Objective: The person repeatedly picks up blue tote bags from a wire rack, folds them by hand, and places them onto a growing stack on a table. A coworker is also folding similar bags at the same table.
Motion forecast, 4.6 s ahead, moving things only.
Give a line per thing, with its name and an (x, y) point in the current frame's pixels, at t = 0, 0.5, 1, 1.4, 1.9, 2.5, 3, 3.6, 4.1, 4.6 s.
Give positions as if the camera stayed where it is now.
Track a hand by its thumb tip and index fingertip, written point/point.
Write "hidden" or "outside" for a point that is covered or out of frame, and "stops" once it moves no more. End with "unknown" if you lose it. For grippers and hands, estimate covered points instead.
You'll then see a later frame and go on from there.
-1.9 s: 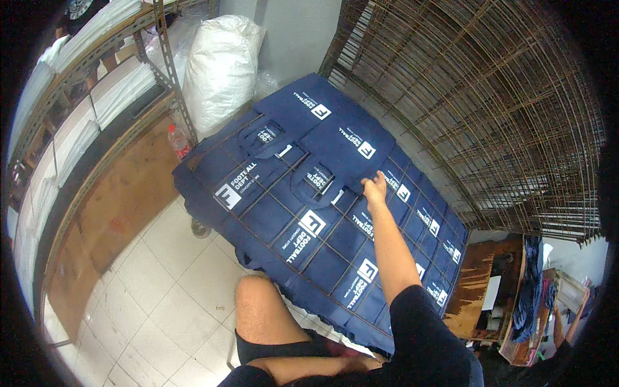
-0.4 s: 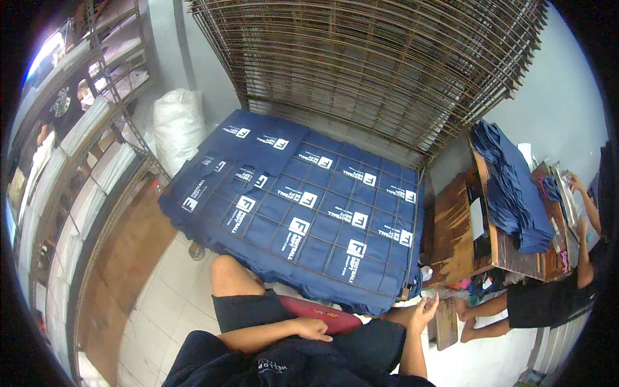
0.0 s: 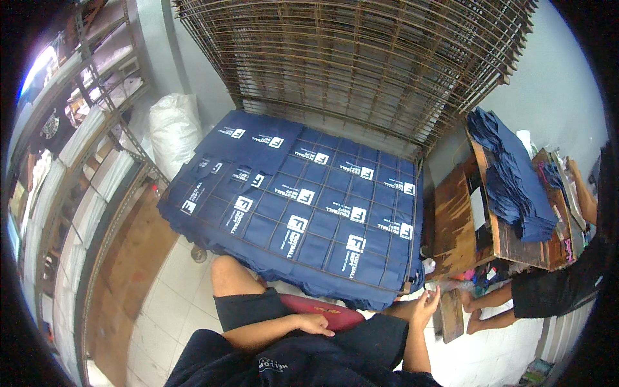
navy tote bag with white logo: hidden hidden hidden hidden (535, 179) (543, 198) (319, 188) (307, 146) (307, 158) (307, 157)
left hand: (334, 335)/(317, 333) (334, 334)/(315, 332) (279, 335)/(274, 324) (249, 340)/(251, 322) (243, 330)/(249, 319) (259, 348)/(258, 326) (259, 349)/(258, 330) (258, 349)/(259, 332) stops
right hand: (426, 293)/(438, 286) (425, 292)/(437, 285) (442, 290)/(453, 283) (532, 238)/(539, 236) (548, 198)/(538, 193) (564, 180)/(573, 156) (370, 197)/(329, 171) (338, 178)/(343, 159) (334, 177)/(343, 164) (332, 178)/(342, 165)

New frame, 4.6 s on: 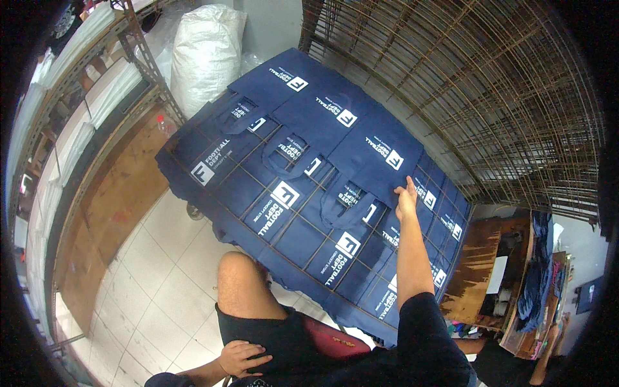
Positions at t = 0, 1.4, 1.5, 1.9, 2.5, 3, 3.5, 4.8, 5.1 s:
navy tote bag with white logo: hidden hidden hidden hidden hidden (549, 312) (536, 318) (460, 205) (420, 199)
left hand: (263, 372)/(270, 359) (257, 367)/(260, 350) (255, 364)/(258, 347) (251, 354)/(260, 341) (246, 340)/(259, 336) (249, 343)/(260, 336) (259, 365)/(263, 344) (263, 372)/(269, 355) (263, 372)/(268, 355)
right hand: (395, 190)/(407, 176) (493, 313)/(506, 312) (498, 320)/(512, 320) (486, 323)/(497, 322) (544, 327)/(538, 321) (530, 319)/(525, 321) (525, 343)/(530, 340) (464, 256)/(477, 229) (431, 231)/(441, 215)

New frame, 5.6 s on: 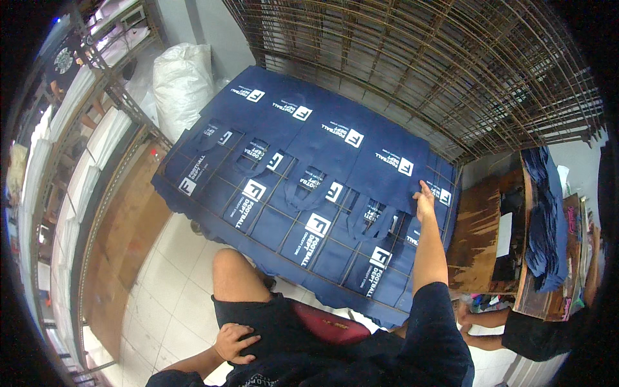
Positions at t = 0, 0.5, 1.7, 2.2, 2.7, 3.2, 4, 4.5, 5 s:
navy tote bag with white logo: hidden hidden (574, 259) (564, 275) (514, 330) (459, 193) (439, 193) stops
left hand: (256, 358)/(258, 340) (256, 358)/(258, 339) (243, 336)/(244, 318) (252, 351)/(253, 331) (253, 356)/(254, 336) stops
right hand: (413, 197)/(420, 181) (411, 194)/(418, 179) (567, 287)/(558, 270) (566, 282)/(581, 257) (497, 303)/(485, 271) (463, 240)/(471, 217) (448, 225)/(452, 208) stops

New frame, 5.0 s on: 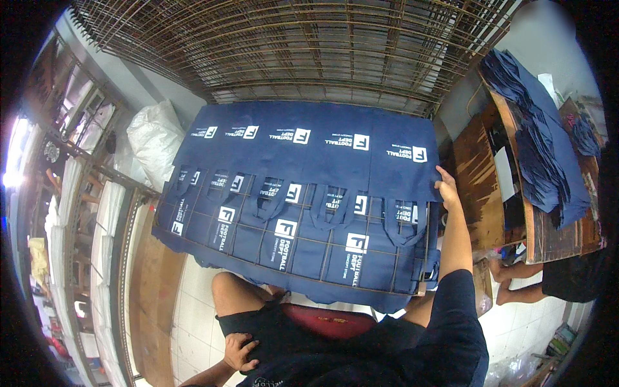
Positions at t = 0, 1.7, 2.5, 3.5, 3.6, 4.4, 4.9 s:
navy tote bag with white logo: hidden hidden hidden (544, 124) (533, 122) (333, 233) (198, 125)
left hand: (260, 362)/(257, 343) (341, 344)/(329, 336) (340, 345)/(333, 333) (334, 333)/(327, 323) (335, 336)/(327, 326) (258, 282)/(293, 268) (132, 135)/(137, 129)
right hand: (436, 186)/(436, 166) (442, 287)/(452, 277) (441, 290)/(450, 280) (571, 160)/(570, 167) (558, 154)/(563, 159) (325, 271)/(388, 230) (319, 266)/(328, 242)

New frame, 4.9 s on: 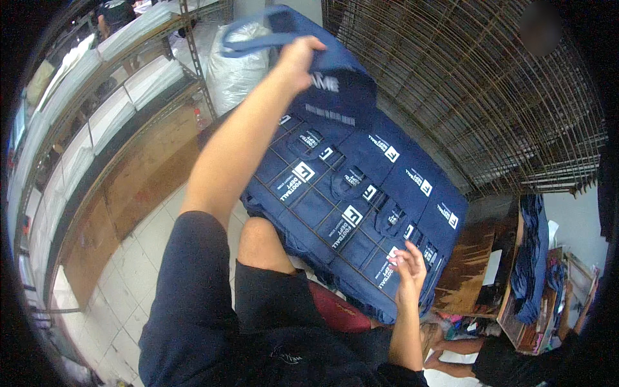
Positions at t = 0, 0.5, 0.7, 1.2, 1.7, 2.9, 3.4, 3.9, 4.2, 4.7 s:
navy tote bag with white logo: (329, 82) (254, 117) (258, 117) (257, 115) (260, 114) (264, 113) stops
left hand: (320, 46)/(324, 46) (244, 135)/(241, 132) (246, 139)/(244, 136) (242, 143)/(237, 142) (246, 149)/(233, 145) (254, 149)/(239, 144) (250, 146)/(238, 144) (272, 233)/(265, 225) (275, 243)/(267, 236) (283, 262)/(277, 253)
right hand: (400, 258)/(407, 244) (396, 290)/(402, 284) (393, 293)/(399, 286) (391, 291)/(395, 285) (389, 291)/(393, 286) (387, 293)/(391, 288) (386, 294)/(389, 289) (529, 299)/(532, 299) (534, 254)/(537, 254) (527, 264)/(530, 255)

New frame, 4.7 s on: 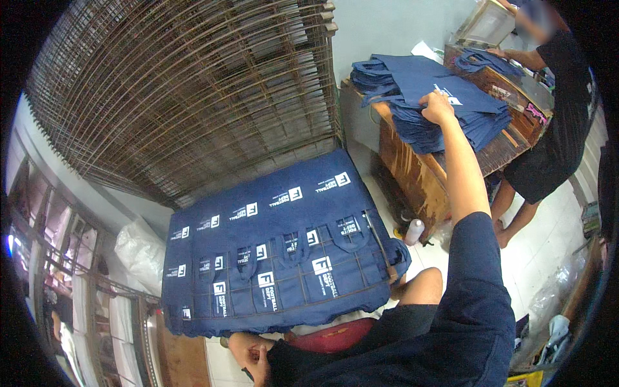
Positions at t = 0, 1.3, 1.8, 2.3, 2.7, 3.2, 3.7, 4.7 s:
navy tote bag with white logo: (440, 94) (429, 93) (407, 183) (280, 238) (201, 259) (209, 273) stops
left hand: (261, 348)/(255, 346) (297, 334)/(292, 329) (386, 211)/(392, 204) (265, 265)/(260, 245) (197, 287)/(194, 277) (207, 303)/(192, 302) (204, 301)/(191, 298) (220, 305)/(205, 292)
right hand: (425, 110)/(419, 103) (379, 96)/(368, 81) (417, 284)/(415, 271) (326, 273)/(324, 257) (239, 276)/(245, 250) (237, 288)/(243, 268) (238, 289)/(242, 268) (310, 290)/(307, 282)

